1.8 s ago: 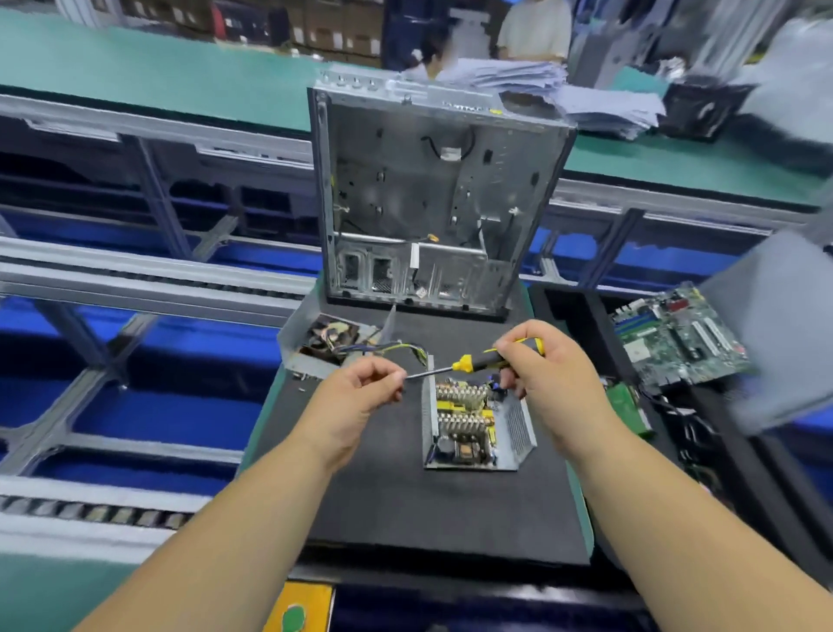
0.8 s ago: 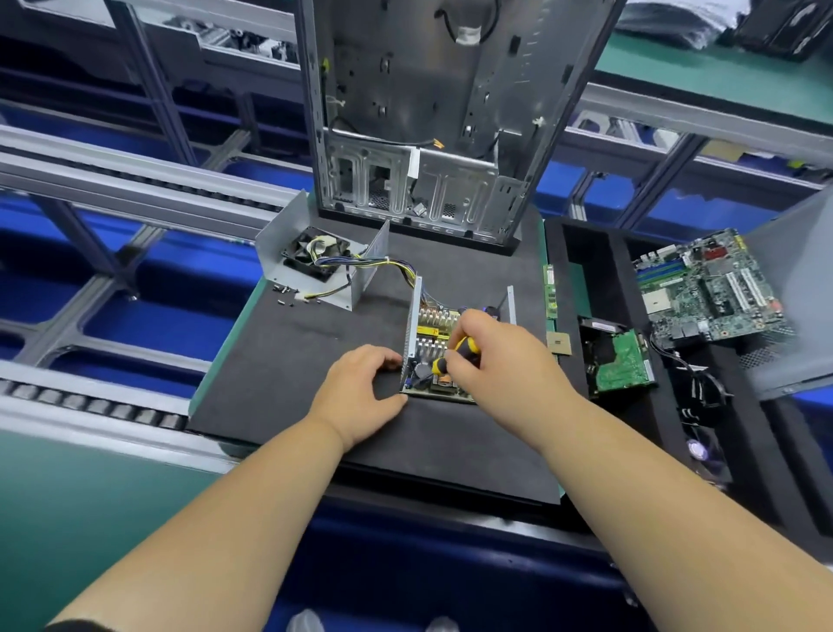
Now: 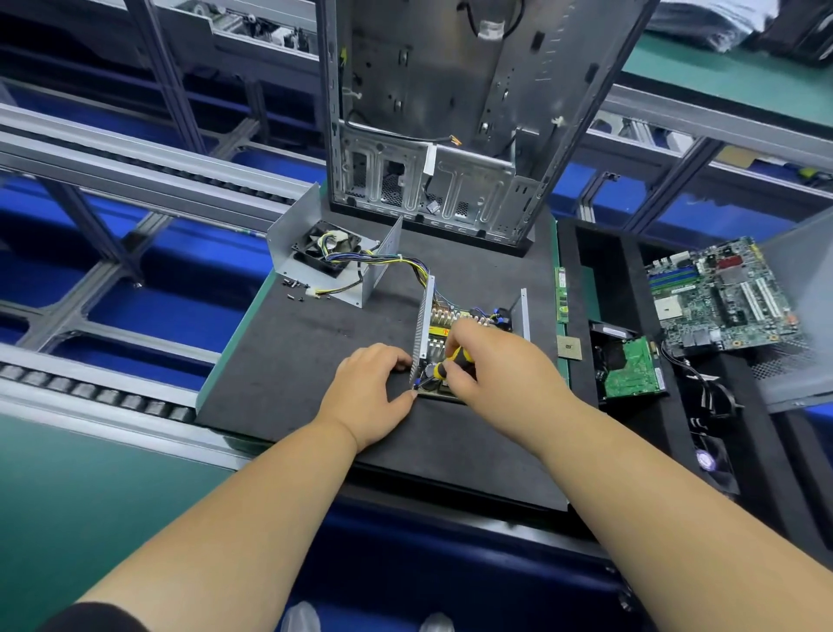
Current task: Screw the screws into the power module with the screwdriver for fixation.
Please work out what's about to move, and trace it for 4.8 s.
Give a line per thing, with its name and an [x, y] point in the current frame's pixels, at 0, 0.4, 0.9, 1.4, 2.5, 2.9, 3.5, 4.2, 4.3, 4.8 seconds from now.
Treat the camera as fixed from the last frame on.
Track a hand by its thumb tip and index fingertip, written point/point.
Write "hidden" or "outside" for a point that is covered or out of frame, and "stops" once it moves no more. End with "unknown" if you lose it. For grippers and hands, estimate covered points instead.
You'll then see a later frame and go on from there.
yellow and black screwdriver: [449, 364] [439, 370] [432, 361] [437, 362] [432, 364] [431, 359] [434, 367] [424, 356] stops
right hand: [446, 358]/[452, 354] [451, 367]/[439, 357] [427, 351]/[446, 346] [444, 346]/[453, 333] [433, 329]/[459, 343] [444, 351]/[449, 336] [437, 321]/[476, 356] [423, 341]/[440, 336] [432, 343]/[440, 333] [427, 329]/[452, 332]

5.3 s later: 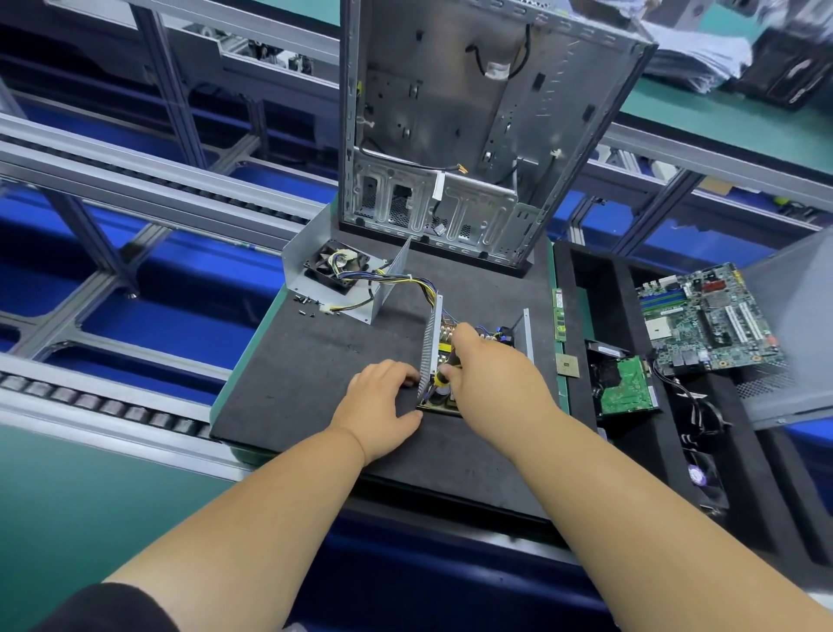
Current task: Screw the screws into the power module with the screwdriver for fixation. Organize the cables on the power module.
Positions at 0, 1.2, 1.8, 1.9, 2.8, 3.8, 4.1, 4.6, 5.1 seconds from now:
yellow and black screwdriver: [442, 377] [574, 386] [574, 397] stops
power module circuit board in metal tray: [469, 361] [469, 361] [469, 361] [469, 361] [469, 361] [477, 367] [476, 368] [453, 375] [456, 370]
multicolored cable bundle with white connectors: [387, 278] [387, 278] [387, 278] [387, 278] [349, 267] [463, 229] [504, 234] [532, 276] [494, 276]
left hand: [419, 411]/[420, 380] [430, 311]/[426, 301] [424, 304]/[406, 294] [405, 303]/[396, 291] [338, 271]/[326, 254] [437, 348]/[440, 324] [438, 323]/[477, 308] [459, 305]/[476, 304] [382, 325]/[356, 345]
right hand: [446, 356]/[463, 354] [561, 400]/[577, 388] [539, 308]/[543, 303] [506, 285]/[510, 281] [360, 284]/[350, 262] [454, 246]/[460, 248] [491, 254]/[496, 258] [512, 308]/[506, 276] [472, 317]/[473, 293]

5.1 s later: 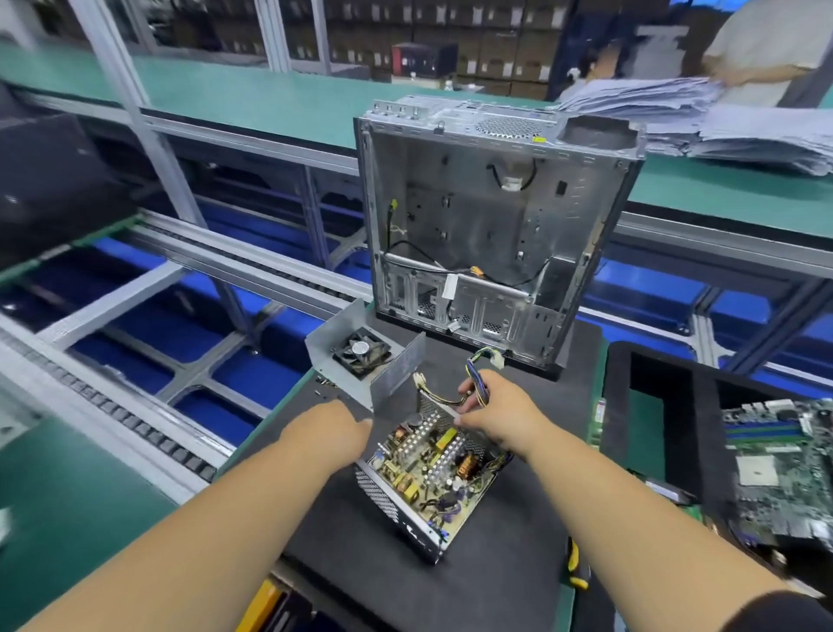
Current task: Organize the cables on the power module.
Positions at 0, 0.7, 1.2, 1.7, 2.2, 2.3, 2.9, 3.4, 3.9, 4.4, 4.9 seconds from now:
yellow and black screwdriver: [575, 558] [575, 558] [575, 558] [575, 558] [575, 558] [575, 558] [575, 558] [575, 558] [575, 558] [585, 545] [565, 389]
power module circuit board in metal tray: [433, 480] [455, 452] [462, 445] [464, 446] [464, 449] [463, 448] [468, 454] [467, 451] [472, 451] [476, 456] [463, 449]
multicolored cable bundle with white connectors: [476, 383] [542, 423] [554, 423] [552, 418] [515, 405] [502, 403] [510, 369] [523, 385] [524, 402] stops
left hand: [365, 418]/[341, 434] [420, 431]/[418, 371] [409, 424]/[442, 370] [409, 426]/[438, 376] [410, 429]/[439, 384] [415, 429]/[441, 388] [409, 434]/[441, 387] [406, 435]/[442, 389] [458, 414]/[480, 386] [488, 438]/[517, 420] [425, 391]/[441, 370]
right hand: [459, 423]/[464, 397] [496, 429]/[524, 427] [532, 436]/[535, 423] [529, 429]/[541, 430] [492, 446]/[499, 438] [478, 445]/[485, 438] [502, 401]/[524, 390] [509, 384]/[540, 397] [569, 443]/[603, 459] [569, 534]/[596, 543] [569, 385]/[562, 396]

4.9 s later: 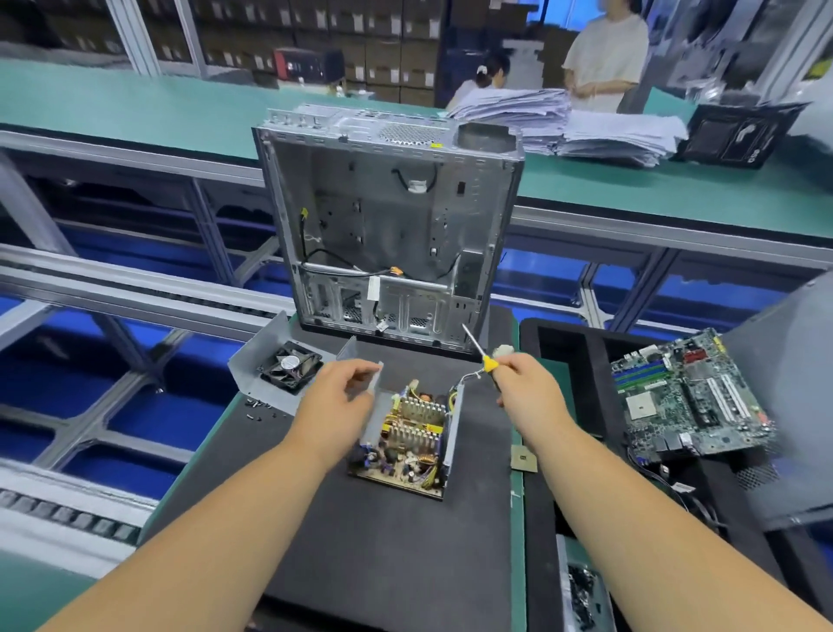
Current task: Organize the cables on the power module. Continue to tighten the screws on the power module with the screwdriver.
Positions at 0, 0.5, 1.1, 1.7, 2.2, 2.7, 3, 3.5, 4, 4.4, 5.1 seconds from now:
yellow and black screwdriver: [491, 365] [376, 344] [367, 342] [398, 342] [427, 364] [416, 367] [409, 370] [445, 398] [431, 421] [400, 427] [384, 419]
small screw: hidden hidden hidden hidden [369, 371] [366, 369] [358, 370] [379, 411] [366, 433] hidden hidden
left hand: [365, 391]/[378, 368] [245, 391]/[263, 386] [275, 408]/[276, 410] [330, 372]/[331, 365] [361, 378]/[367, 369] [358, 372]/[364, 369] [352, 377]/[356, 368] [377, 417]/[382, 408] [365, 424]/[372, 385] [360, 482]/[357, 412] [370, 475]/[365, 407]
right hand: [493, 362]/[489, 373] [385, 340]/[377, 336] [379, 341]/[369, 333] [412, 340]/[407, 338] [439, 353]/[435, 358] [428, 364]/[429, 367] [426, 365]/[424, 369] [460, 382]/[468, 405] [445, 403]/[452, 427] [391, 422]/[410, 429] [374, 421]/[387, 422]

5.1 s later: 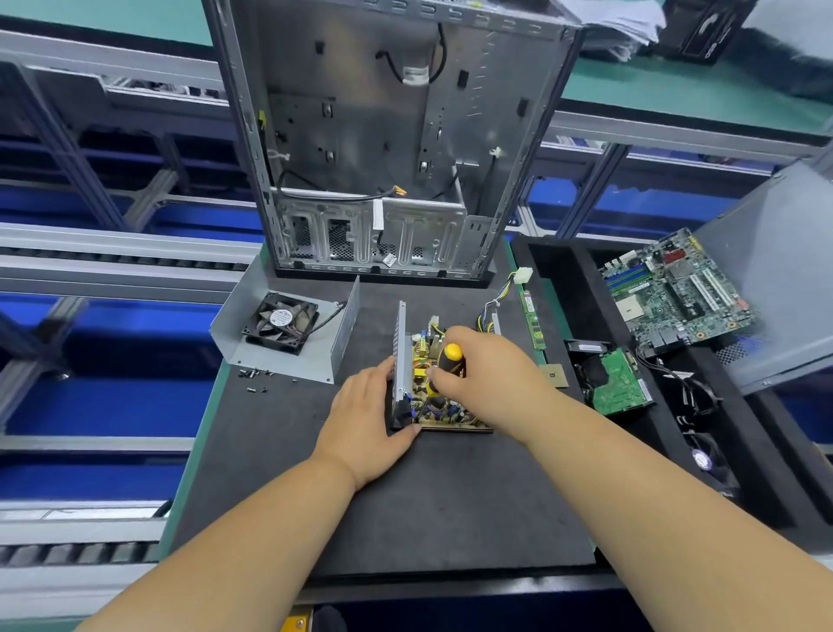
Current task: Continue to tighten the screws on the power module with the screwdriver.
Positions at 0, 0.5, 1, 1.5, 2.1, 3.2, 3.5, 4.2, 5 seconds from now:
yellow and black screwdriver: [448, 364] [443, 379] [437, 382] [441, 384] [434, 374] [440, 385] [440, 384] [440, 381] [434, 384]
right hand: [431, 369]/[448, 367] [444, 385]/[432, 381] [433, 367]/[459, 370] [443, 364]/[447, 353] [423, 375]/[435, 358] [451, 341]/[468, 370] [442, 367]/[438, 343] [442, 374]/[441, 364] [424, 363]/[432, 356]

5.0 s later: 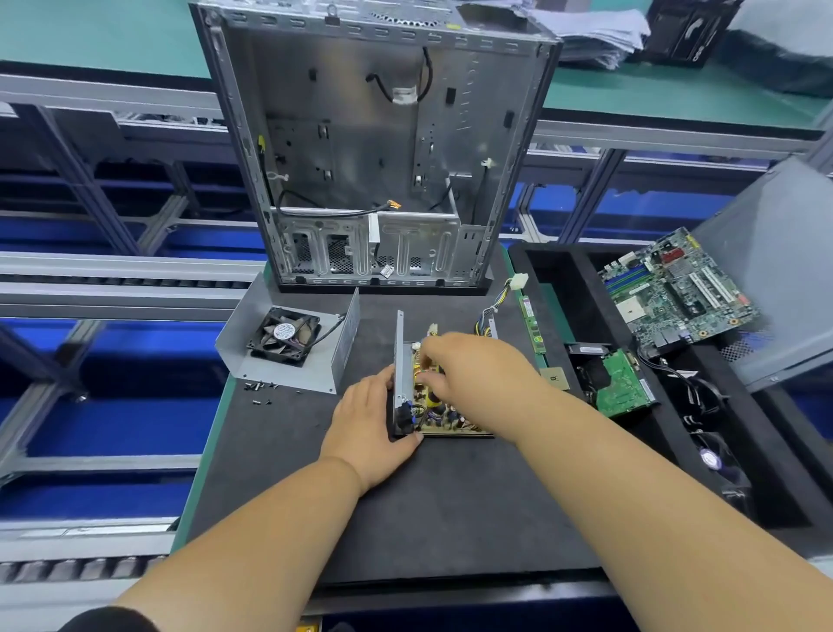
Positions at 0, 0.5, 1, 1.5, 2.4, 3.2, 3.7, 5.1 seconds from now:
yellow and black screwdriver: [431, 390] [430, 386] [426, 375] [432, 364] [435, 311] [470, 297] [523, 333] [548, 393]
small screw: hidden hidden hidden hidden hidden hidden [422, 348] [518, 422]
left hand: [418, 432]/[395, 363] [417, 431]/[395, 363] [419, 432]/[395, 363] [420, 433]/[395, 362] [267, 400]/[267, 391] [344, 337]/[342, 332] [415, 356]/[422, 349] [493, 447]/[480, 366]
right hand: [420, 369]/[428, 362] [422, 371]/[441, 361] [417, 367]/[435, 361] [422, 357]/[440, 344] [436, 293]/[446, 305] [494, 277]/[495, 292] [547, 309]/[543, 324] [545, 374]/[558, 381]

